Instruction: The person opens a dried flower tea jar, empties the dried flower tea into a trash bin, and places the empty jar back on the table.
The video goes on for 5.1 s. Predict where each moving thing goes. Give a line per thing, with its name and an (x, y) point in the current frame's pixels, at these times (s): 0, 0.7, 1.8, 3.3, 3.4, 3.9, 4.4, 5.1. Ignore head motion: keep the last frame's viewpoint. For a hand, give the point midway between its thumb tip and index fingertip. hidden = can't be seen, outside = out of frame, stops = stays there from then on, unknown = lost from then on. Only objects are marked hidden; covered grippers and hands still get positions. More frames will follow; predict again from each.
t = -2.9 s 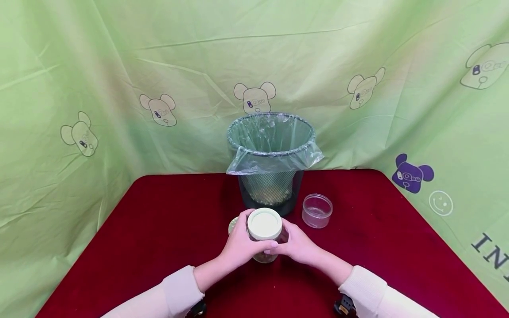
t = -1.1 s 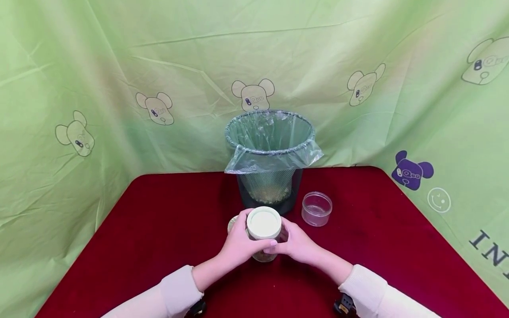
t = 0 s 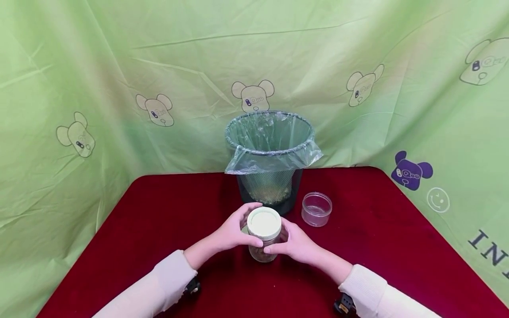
pale green jar lid: (264, 223) (264, 222) (261, 215) (221, 201) (221, 202) (223, 204) (223, 207) (222, 208)
left hand: (268, 224) (270, 227) (268, 219) (226, 203) (226, 204) (228, 206) (227, 210) (225, 215)

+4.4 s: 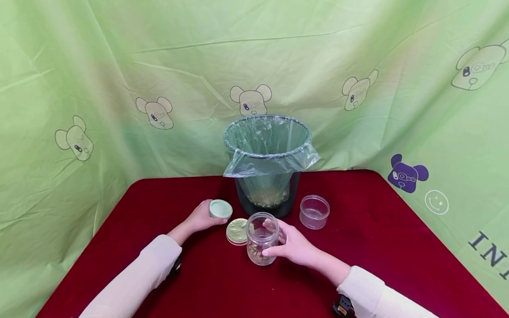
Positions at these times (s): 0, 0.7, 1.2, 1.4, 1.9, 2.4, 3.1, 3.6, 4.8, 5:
left hand: (225, 213) (223, 217) (222, 217) (221, 217) (221, 218) (222, 204) (223, 157) (229, 137) (237, 134) (237, 135)

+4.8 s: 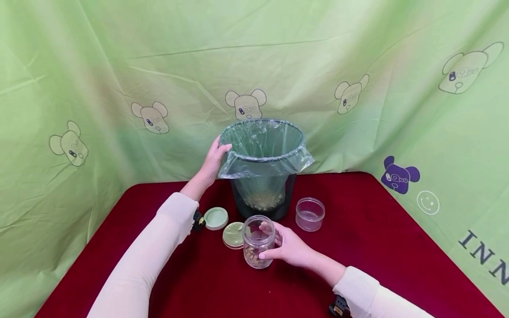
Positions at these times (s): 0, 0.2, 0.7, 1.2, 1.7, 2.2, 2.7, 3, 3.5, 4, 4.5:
clear glass jar: (258, 243) (258, 243) (262, 244) (277, 233) (299, 213) (325, 185) (335, 150) (333, 135) (326, 121) (319, 114) (314, 111)
right hand: (264, 241) (265, 241) (268, 241) (283, 231) (306, 212) (333, 183) (342, 148) (338, 132) (329, 120) (324, 118) (322, 116)

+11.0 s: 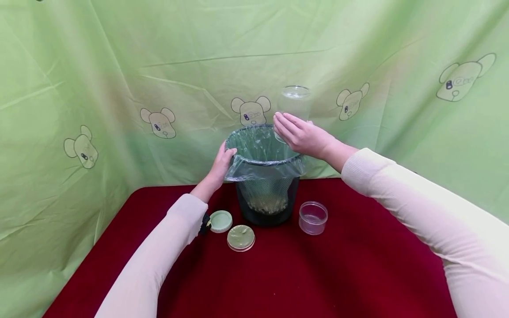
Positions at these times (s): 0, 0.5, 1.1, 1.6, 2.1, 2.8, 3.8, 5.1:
clear glass jar: (293, 114) (296, 111) (306, 106) (320, 101) (328, 109) (333, 141) (323, 176) (315, 192)
right hand: (294, 120) (287, 123) (303, 102) (326, 100) (334, 110) (339, 138) (330, 175) (320, 191)

